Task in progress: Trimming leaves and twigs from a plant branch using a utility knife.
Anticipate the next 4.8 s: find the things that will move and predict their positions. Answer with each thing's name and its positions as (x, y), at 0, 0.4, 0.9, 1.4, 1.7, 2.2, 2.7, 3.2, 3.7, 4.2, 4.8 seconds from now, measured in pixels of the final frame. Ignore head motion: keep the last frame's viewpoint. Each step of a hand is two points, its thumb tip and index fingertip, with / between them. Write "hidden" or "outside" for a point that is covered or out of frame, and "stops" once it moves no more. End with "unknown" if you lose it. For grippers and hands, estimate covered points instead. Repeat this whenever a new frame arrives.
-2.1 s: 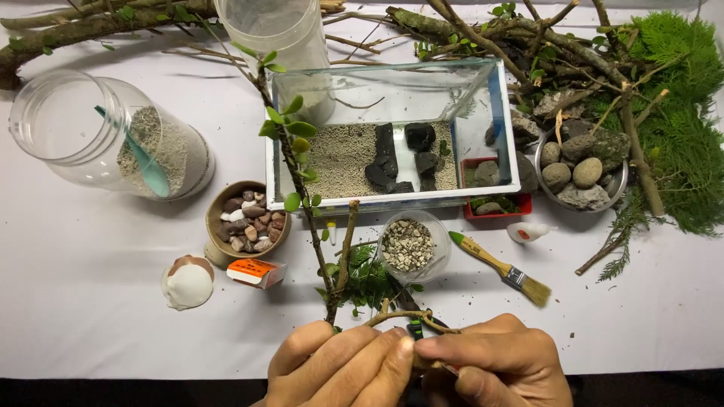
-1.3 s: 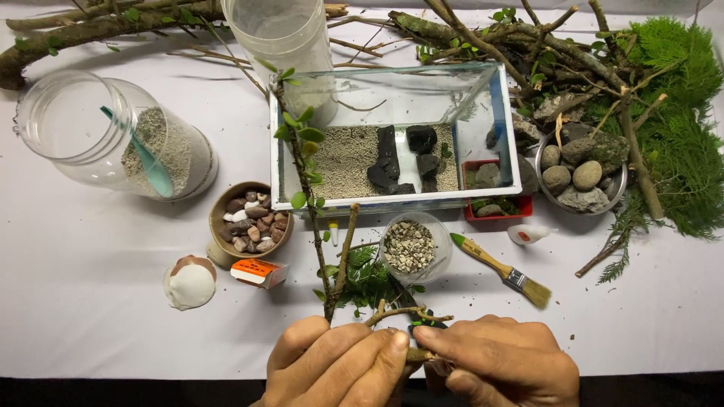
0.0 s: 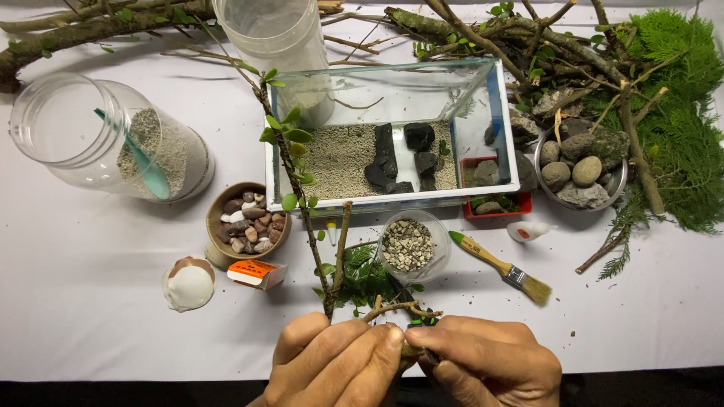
forked branch with round green leaves: (328, 296) (324, 295) (307, 297) (256, 273) (318, 279) (331, 272) (310, 268) (275, 264) (254, 286) (277, 277) (335, 303)
red utility knife: (431, 357) (433, 360) (436, 363) (417, 305) (410, 298) (404, 288) (402, 283) (406, 293) (427, 325) (473, 332) (538, 313)
left hand: (397, 330)/(398, 332) (392, 338)/(392, 334) (388, 340)/(391, 338) (364, 325)/(387, 293) (383, 311)/(384, 282) (383, 312)/(384, 282) (375, 303)/(375, 278) (370, 310)/(379, 280) (370, 331)/(381, 309) (336, 329)/(336, 308) (336, 378)/(311, 353)
right hand: (431, 363)/(411, 330) (439, 361)/(420, 331) (446, 372)/(410, 328) (422, 319)/(421, 282) (418, 310)/(420, 287) (412, 301)/(407, 268) (408, 302)/(404, 269) (411, 307)/(409, 263) (426, 335)/(410, 290) (465, 340)/(452, 291) (478, 295)/(489, 240)

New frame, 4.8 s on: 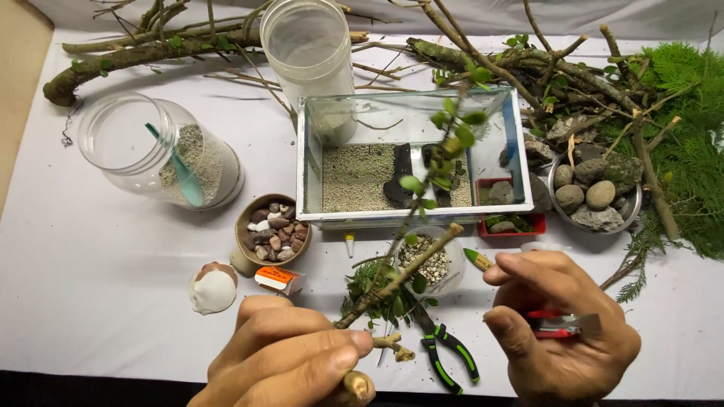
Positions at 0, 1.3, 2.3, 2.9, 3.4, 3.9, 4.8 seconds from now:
forked branch with round green leaves: (364, 303) (314, 361) (412, 347) (416, 351) (414, 355) (420, 359) (414, 349)
red utility knife: (550, 324) (522, 319) (440, 341) (435, 342) (436, 341) (450, 313) (431, 328)
left hand: (364, 370)/(343, 345) (378, 294)/(387, 252) (416, 359)/(422, 351) (416, 362)/(413, 365) (413, 362)/(416, 372) (421, 369)/(430, 376) (420, 361)/(410, 360)
right hand: (493, 306)/(504, 256) (434, 375)/(415, 353) (450, 348)/(430, 304) (443, 346)/(424, 304) (438, 344)/(423, 317) (461, 316)/(440, 283) (429, 328)/(421, 301)

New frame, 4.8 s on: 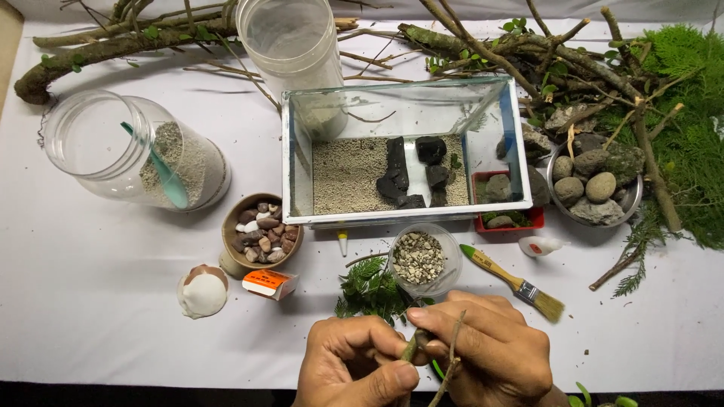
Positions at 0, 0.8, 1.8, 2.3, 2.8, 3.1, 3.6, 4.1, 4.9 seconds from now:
forked branch with round green leaves: (408, 356) (407, 355) (413, 366) (401, 351) (410, 356) (412, 361) (365, 352) (413, 399) (409, 398)
red utility knife: (425, 339) (425, 348) (432, 330) (436, 322) (432, 345) (477, 316) (533, 280) (483, 338) (463, 381)
left hand: (415, 370)/(405, 367) (411, 371)/(404, 365) (412, 374)/(400, 388) (395, 365)/(403, 371) (401, 364)/(403, 376) (402, 372)/(409, 379) (365, 376)/(355, 353) (408, 400)/outside outside
right hand: (423, 340)/(414, 310) (433, 357)/(411, 309) (442, 357)/(418, 329) (443, 331)/(416, 295) (437, 352)/(412, 311) (440, 357)/(415, 323) (552, 264)/(538, 220) (472, 345)/(467, 295) (448, 397)/(414, 348)

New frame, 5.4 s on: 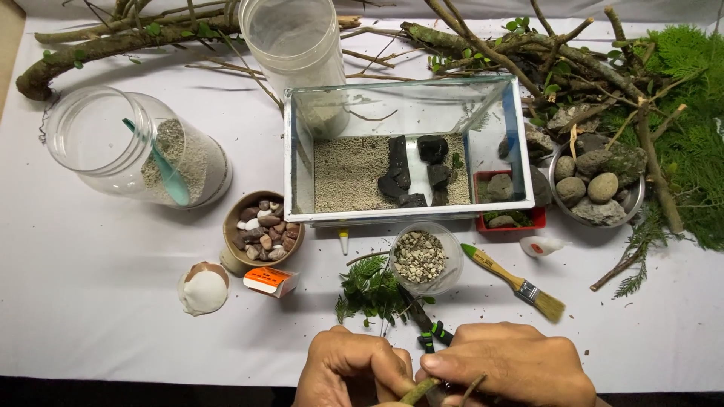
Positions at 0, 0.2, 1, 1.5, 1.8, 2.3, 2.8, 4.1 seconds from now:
forked branch with round green leaves: (415, 395) (414, 386) (409, 370) (414, 377) (413, 369) (401, 372) (412, 375) (362, 346)
red utility knife: (443, 392) (439, 385) (433, 337) (486, 301) (499, 379) (435, 386) (426, 374) (445, 386)
left hand: (429, 391)/outside (422, 397)/(398, 397) (419, 391)/(400, 384) (406, 393)/(390, 383) (412, 399)/(392, 389) outside/(402, 395) (415, 403)/(392, 393) (416, 393)/(423, 388)
right hand: (430, 394)/(414, 354) (428, 384)/(414, 345) (426, 336)/(424, 318) (478, 303)/(471, 253) (486, 388)/(462, 309) (423, 390)/(405, 348) (421, 374)/(403, 348) (452, 398)/(439, 361)

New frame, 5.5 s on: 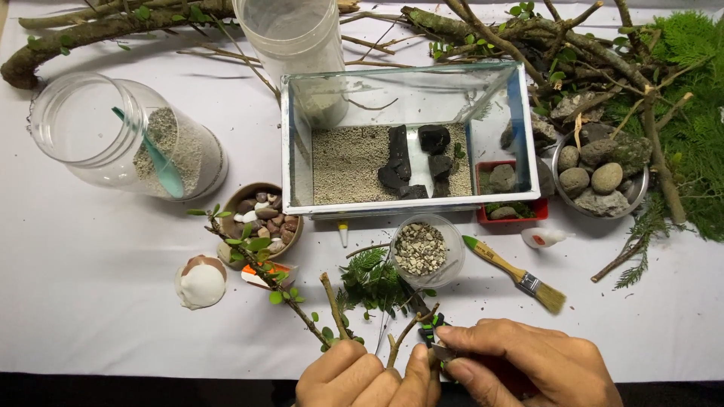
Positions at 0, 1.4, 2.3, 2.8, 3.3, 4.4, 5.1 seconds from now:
forked branch with round green leaves: (334, 339) (334, 333) (347, 330) (346, 330) (349, 327) (350, 329) (359, 335)
red utility knife: (448, 356) (441, 346) (440, 364) (441, 365) (443, 368) (448, 369) (459, 401)
left hand: (436, 363)/(424, 352) (426, 354)/(416, 350) (424, 357)/(418, 369) (421, 359)/(413, 378) (431, 369)/(420, 368) (429, 366)/(421, 368) (420, 364)/(407, 380)
right hand: (454, 367)/(445, 332) (442, 359)/(438, 324) (440, 371)/(435, 341) (437, 369)/(433, 340) (443, 374)/(437, 343) (446, 376)/(437, 340) outside/(433, 378)

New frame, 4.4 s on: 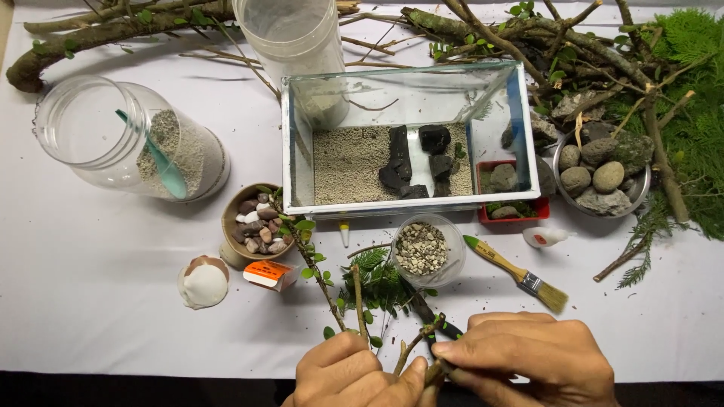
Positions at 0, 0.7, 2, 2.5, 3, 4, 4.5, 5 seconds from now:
forked branch with round green leaves: (351, 328) (360, 333) (358, 327) (374, 323) (374, 321) (363, 315) (372, 280) (412, 220)
red utility knife: (448, 366) (459, 399) (453, 382) (467, 399) (456, 403) (481, 376) (439, 378) (419, 378)
left hand: (429, 364)/(422, 366) (420, 362)/(407, 378) (417, 356)/(407, 370) (427, 365)/(416, 371) (422, 361)/(402, 369) (416, 356)/(406, 367) (380, 341)/(375, 329) (387, 253)/(372, 250)
right hand: (445, 374)/(436, 338) (472, 406)/(434, 376) (454, 383)/(436, 355) (481, 398)/(452, 377) (466, 395)/(451, 393) (488, 389)/(468, 349) unknown

